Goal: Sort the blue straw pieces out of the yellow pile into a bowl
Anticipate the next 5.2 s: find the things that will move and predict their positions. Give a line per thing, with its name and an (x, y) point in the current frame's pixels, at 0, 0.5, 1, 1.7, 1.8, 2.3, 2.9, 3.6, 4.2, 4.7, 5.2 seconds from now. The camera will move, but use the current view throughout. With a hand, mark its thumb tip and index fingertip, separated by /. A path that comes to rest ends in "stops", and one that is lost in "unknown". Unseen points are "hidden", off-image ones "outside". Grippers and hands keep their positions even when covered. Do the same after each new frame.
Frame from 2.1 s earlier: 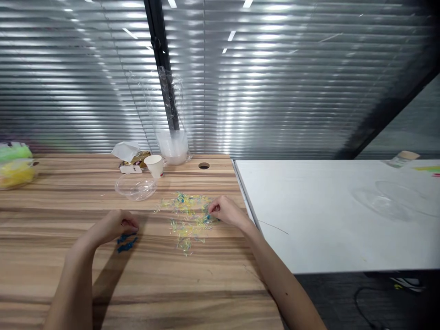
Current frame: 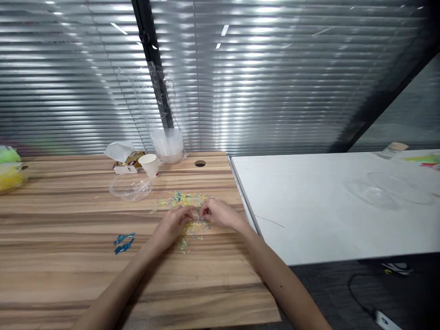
right hand: (208, 216)/(201, 220) (203, 212)/(199, 217) (197, 207)/(194, 210) (195, 208)/(191, 210) (196, 208)/(191, 210) (195, 209)/(190, 211) (193, 209)/(188, 210) (193, 213)/(188, 214) (192, 215)/(186, 216) stops

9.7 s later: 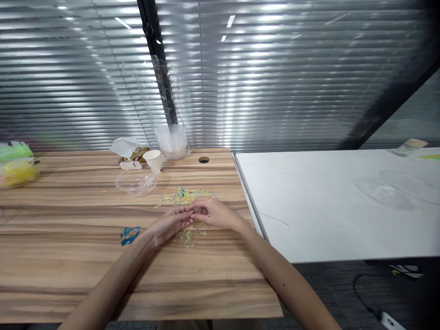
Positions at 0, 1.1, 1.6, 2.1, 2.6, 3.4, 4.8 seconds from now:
left hand: (195, 214)/(198, 210) (190, 213)/(194, 206) (186, 206)/(188, 203) (168, 195)/(168, 197) (161, 192)/(152, 206) (144, 206)/(131, 221) (184, 212)/(186, 194)
right hand: (192, 215)/(187, 216) (193, 210)/(185, 209) (195, 206)/(187, 207) (195, 204)/(189, 206) (194, 205)/(188, 207) (194, 207)/(188, 210) (200, 196)/(196, 196)

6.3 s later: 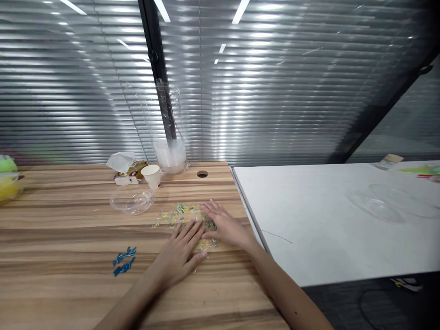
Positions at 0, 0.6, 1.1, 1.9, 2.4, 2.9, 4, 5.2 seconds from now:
left hand: (204, 255)/(208, 229) (185, 231)/(188, 212) (187, 232)/(191, 218) (186, 230)/(189, 224) (193, 234)/(198, 231) (192, 234)/(197, 231) (217, 223)/(220, 224) (217, 223)/(218, 225)
right hand: (202, 238)/(201, 208) (219, 224)/(210, 228) (218, 219)/(210, 222) (221, 229)/(216, 230) (218, 230)/(216, 231) (222, 220)/(218, 218) (223, 230)/(219, 230) (228, 224)/(226, 229)

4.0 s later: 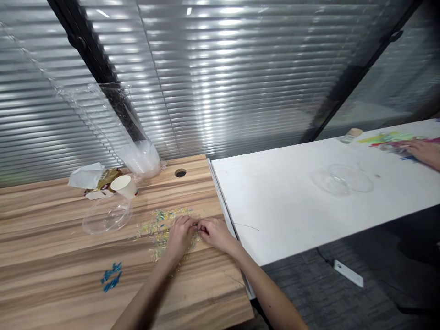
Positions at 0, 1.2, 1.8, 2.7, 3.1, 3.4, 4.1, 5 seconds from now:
left hand: (196, 225)/(199, 226) (197, 224)/(198, 225) (199, 224)/(203, 226) (207, 234)/(208, 236) (206, 239)/(208, 238) (199, 231)/(204, 232) (205, 232)/(209, 235) (196, 226)/(199, 224)
right hand: (202, 231)/(199, 232) (204, 227)/(203, 231) (205, 224)/(207, 230) (209, 226)/(210, 228) (207, 232)/(209, 236) (204, 236)/(205, 242) (202, 238)/(199, 238) (206, 228)/(202, 230)

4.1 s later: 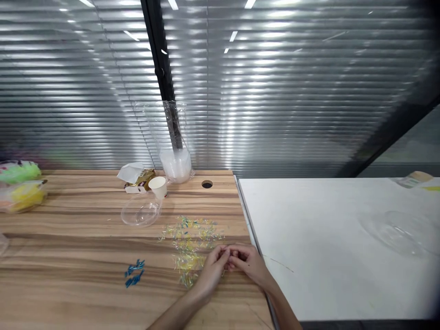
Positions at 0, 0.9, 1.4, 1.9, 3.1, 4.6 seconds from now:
left hand: (233, 249)/(235, 253) (225, 239)/(225, 238) (206, 225)/(207, 223) (217, 232)/(217, 231) (233, 248)/(234, 259) (233, 249)/(233, 262)
right hand: (227, 255)/(223, 255) (232, 244)/(227, 246) (228, 251)/(226, 252) (231, 248)/(230, 254) (232, 249)/(233, 256) (231, 251)/(230, 258)

